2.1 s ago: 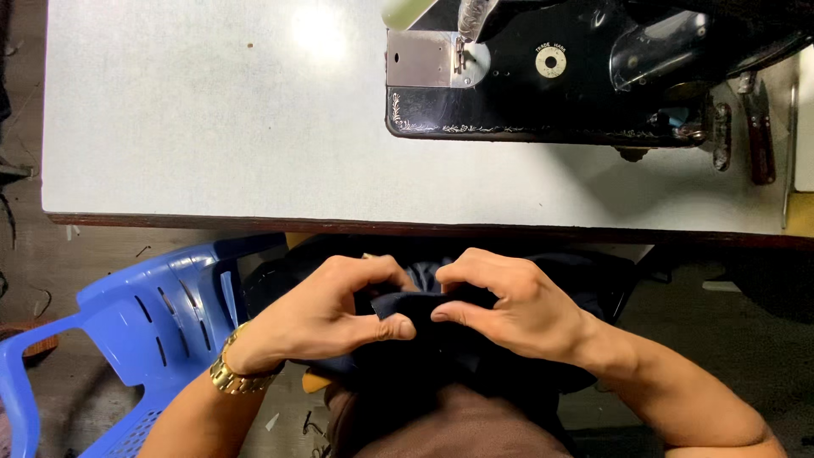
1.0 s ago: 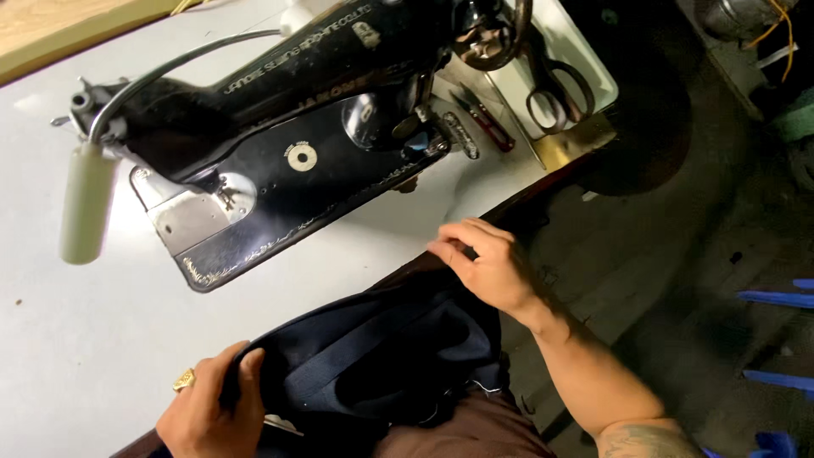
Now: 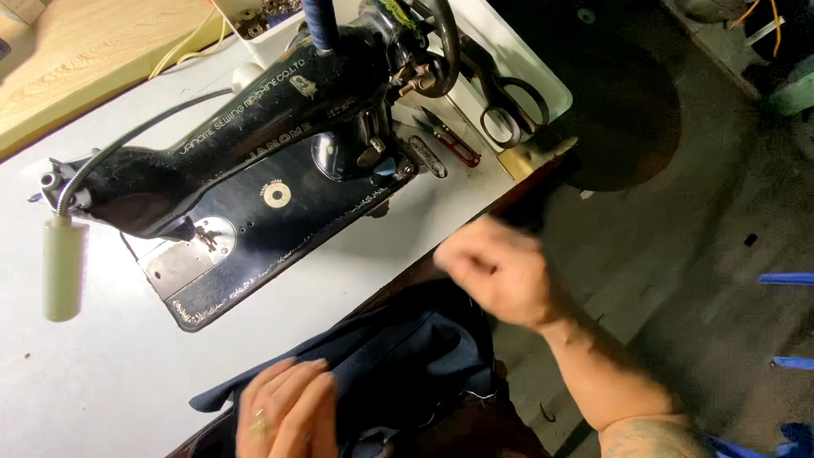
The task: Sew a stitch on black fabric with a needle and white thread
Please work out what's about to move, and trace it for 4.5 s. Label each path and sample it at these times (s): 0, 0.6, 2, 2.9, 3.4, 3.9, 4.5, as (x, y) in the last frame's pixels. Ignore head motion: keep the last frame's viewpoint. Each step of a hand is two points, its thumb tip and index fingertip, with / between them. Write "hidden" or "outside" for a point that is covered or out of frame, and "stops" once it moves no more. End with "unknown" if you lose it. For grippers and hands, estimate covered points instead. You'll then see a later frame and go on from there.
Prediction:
dark navy-black fabric garment: (375, 369) (369, 387) stops
white thread spool with orange core: hidden hidden hidden (353, 245) (312, 307) (291, 267) (283, 274)
large black tailor's scissors: (502, 99) (494, 79) hidden (507, 109) stops
left hand: (333, 379)/(330, 373) (309, 312)/(312, 305) (312, 307)/(315, 300) (284, 326)/(278, 321) (280, 314)/(292, 318) (266, 311)/(266, 309) (270, 329)/(263, 325)
right hand: (448, 253)/(441, 257) (490, 133)/(499, 103) (393, 0)/outside (364, 261)/(360, 246) (314, 313)/(300, 305) (281, 314)/(257, 298) (285, 310)/(280, 279)

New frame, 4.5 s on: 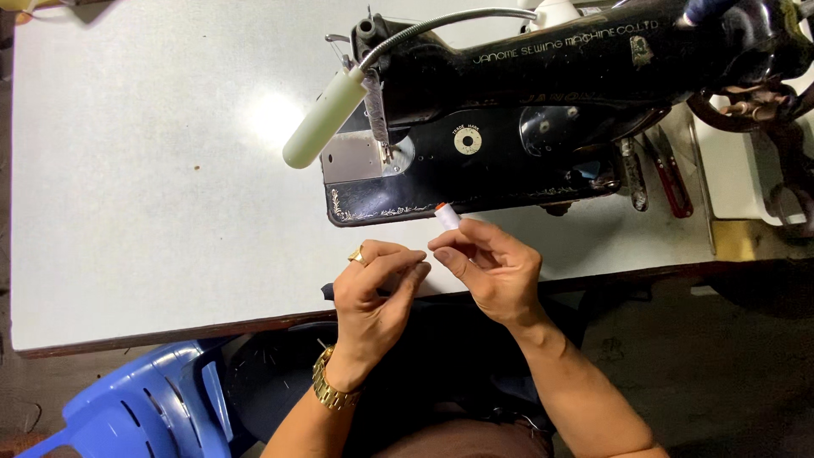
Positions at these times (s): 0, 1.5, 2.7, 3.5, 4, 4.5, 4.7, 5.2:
white thread spool with orange core: (448, 218) (500, 183) (500, 183) (432, 214) (456, 211) (462, 242) (489, 223) (550, 181)
length of white thread: hidden hidden (449, 302) (383, 326) (313, 347) (195, 353) (192, 348) (215, 335)
red-handled thread snips: (669, 174) (669, 174) (669, 174) (669, 174) (669, 174) (669, 174) (669, 174) (665, 157)
left hand: (423, 263)/(422, 257) (461, 327)/(458, 316) (430, 304)/(432, 302) (353, 384)/(343, 393) (229, 423)/(226, 444) (151, 446)/(123, 435) (158, 435)/(84, 403) (130, 373)/(145, 385)
right hand: (435, 252)/(450, 222) (466, 312)/(478, 265) (464, 326)/(465, 318) (413, 268)/(412, 280) (456, 218)/(449, 239) (478, 238)/(476, 236) (430, 255)/(445, 244) (670, 216)/(674, 213)

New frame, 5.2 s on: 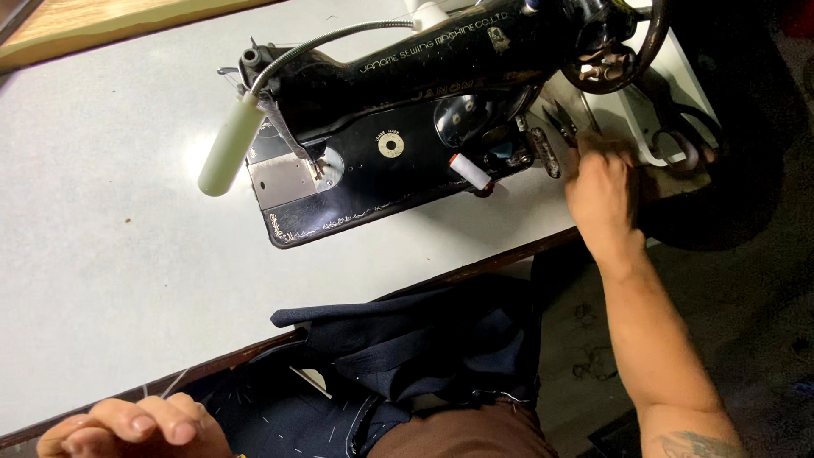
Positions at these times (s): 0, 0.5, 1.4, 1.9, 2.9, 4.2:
white thread spool with orange core: (469, 172) (469, 172) (472, 169) (555, 135) (545, 142) (545, 142)
length of white thread: (172, 384) (210, 378) (185, 389) (236, 376) (230, 335) (324, 280)
red-handled thread snips: (567, 130) (504, 196) (563, 155) stops
left hand: (83, 443)/(100, 451) (112, 451)/(118, 444) (118, 457)/(127, 443) (205, 415)/(215, 405) (21, 435)/(25, 447) (341, 320)/(342, 324)
right hand: (585, 180)/(587, 177) (506, 221)/(524, 194) (468, 195)/(485, 170) (541, 155)/(560, 146) (398, 245)/(407, 248) (369, 295)/(369, 285)

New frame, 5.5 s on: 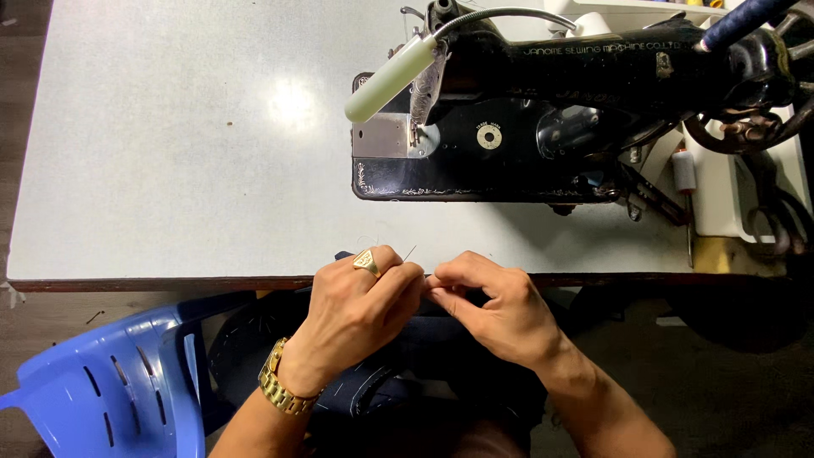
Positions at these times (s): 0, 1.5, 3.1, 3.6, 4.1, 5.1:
dark navy-black fabric garment: (413, 363) (413, 363) (413, 363) (413, 363) (413, 363) (372, 363)
length of white thread: (426, 275) (438, 269) (421, 330) (446, 327) (220, 286) hidden
hand sewing needle: (410, 253) (430, 258) hidden hidden hidden hidden
left hand: (410, 275)/(414, 280) (442, 287)/(445, 286) unknown
right hand: (435, 291)/(426, 283) (451, 285)/(468, 290) (461, 307)/(478, 311) (484, 289)/(502, 293) (548, 204)/(553, 209) (395, 325)/(378, 310)

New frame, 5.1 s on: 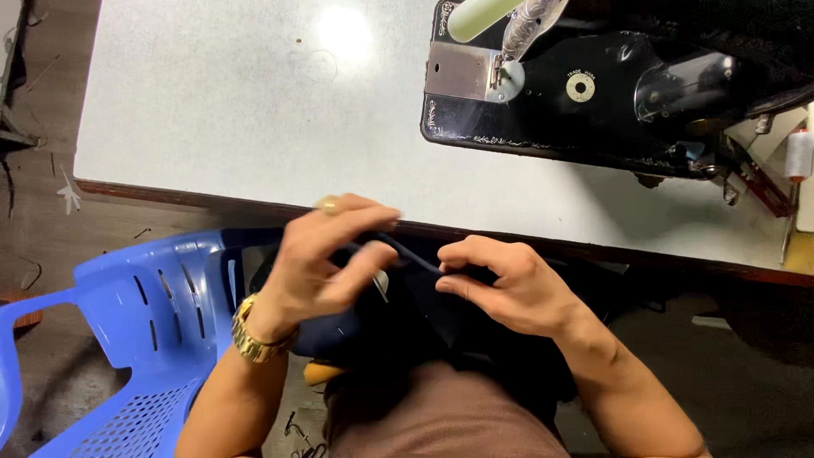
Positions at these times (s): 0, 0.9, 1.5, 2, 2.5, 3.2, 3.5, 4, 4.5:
left hand: (384, 248)/(394, 219) (418, 294)/(423, 285) (412, 292)/(417, 286) (413, 292)/(416, 293) (412, 290)/(417, 288) (409, 294)/(414, 293) (407, 294)/(409, 295) (406, 291)/(408, 290) (409, 297)/(413, 292)
right hand: (448, 276)/(434, 258) (435, 291)/(425, 276) (423, 296)/(412, 269) (428, 294)/(415, 278) (427, 295)/(415, 268) (425, 296)/(414, 274) (421, 297)/(414, 268) (422, 295)/(417, 269) (426, 297)/(420, 284)

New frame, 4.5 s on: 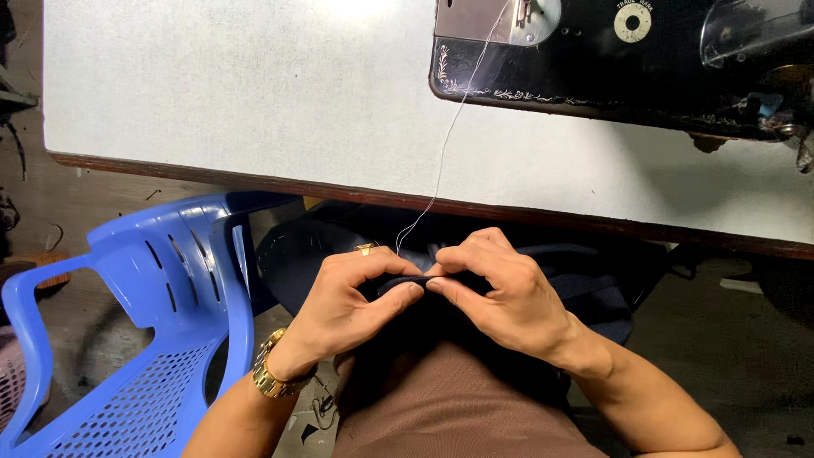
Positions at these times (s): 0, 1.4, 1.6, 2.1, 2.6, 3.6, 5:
dark navy-black fabric garment: (426, 305) (426, 305) (425, 306) (426, 313) (430, 313) (430, 320) (442, 318)
length of white thread: (443, 153) (442, 156) (445, 154) (445, 154) (448, 154) (445, 157) (467, 150)
hand sewing needle: hidden hidden (400, 271) (409, 278) (425, 279) (433, 297) (441, 269)
left hand: (419, 284)/(424, 278) (418, 282)/(423, 281) (387, 255)/(404, 249) (399, 263)/(409, 265) (404, 269)/(419, 276) (419, 286)/(427, 298) (419, 283)/(444, 269)
right hand: (439, 281)/(432, 269) (436, 283)/(431, 272) (436, 283)/(428, 273) (438, 289)/(430, 284) (445, 285)/(438, 285) (443, 297)/(453, 301) (443, 271)/(462, 275)

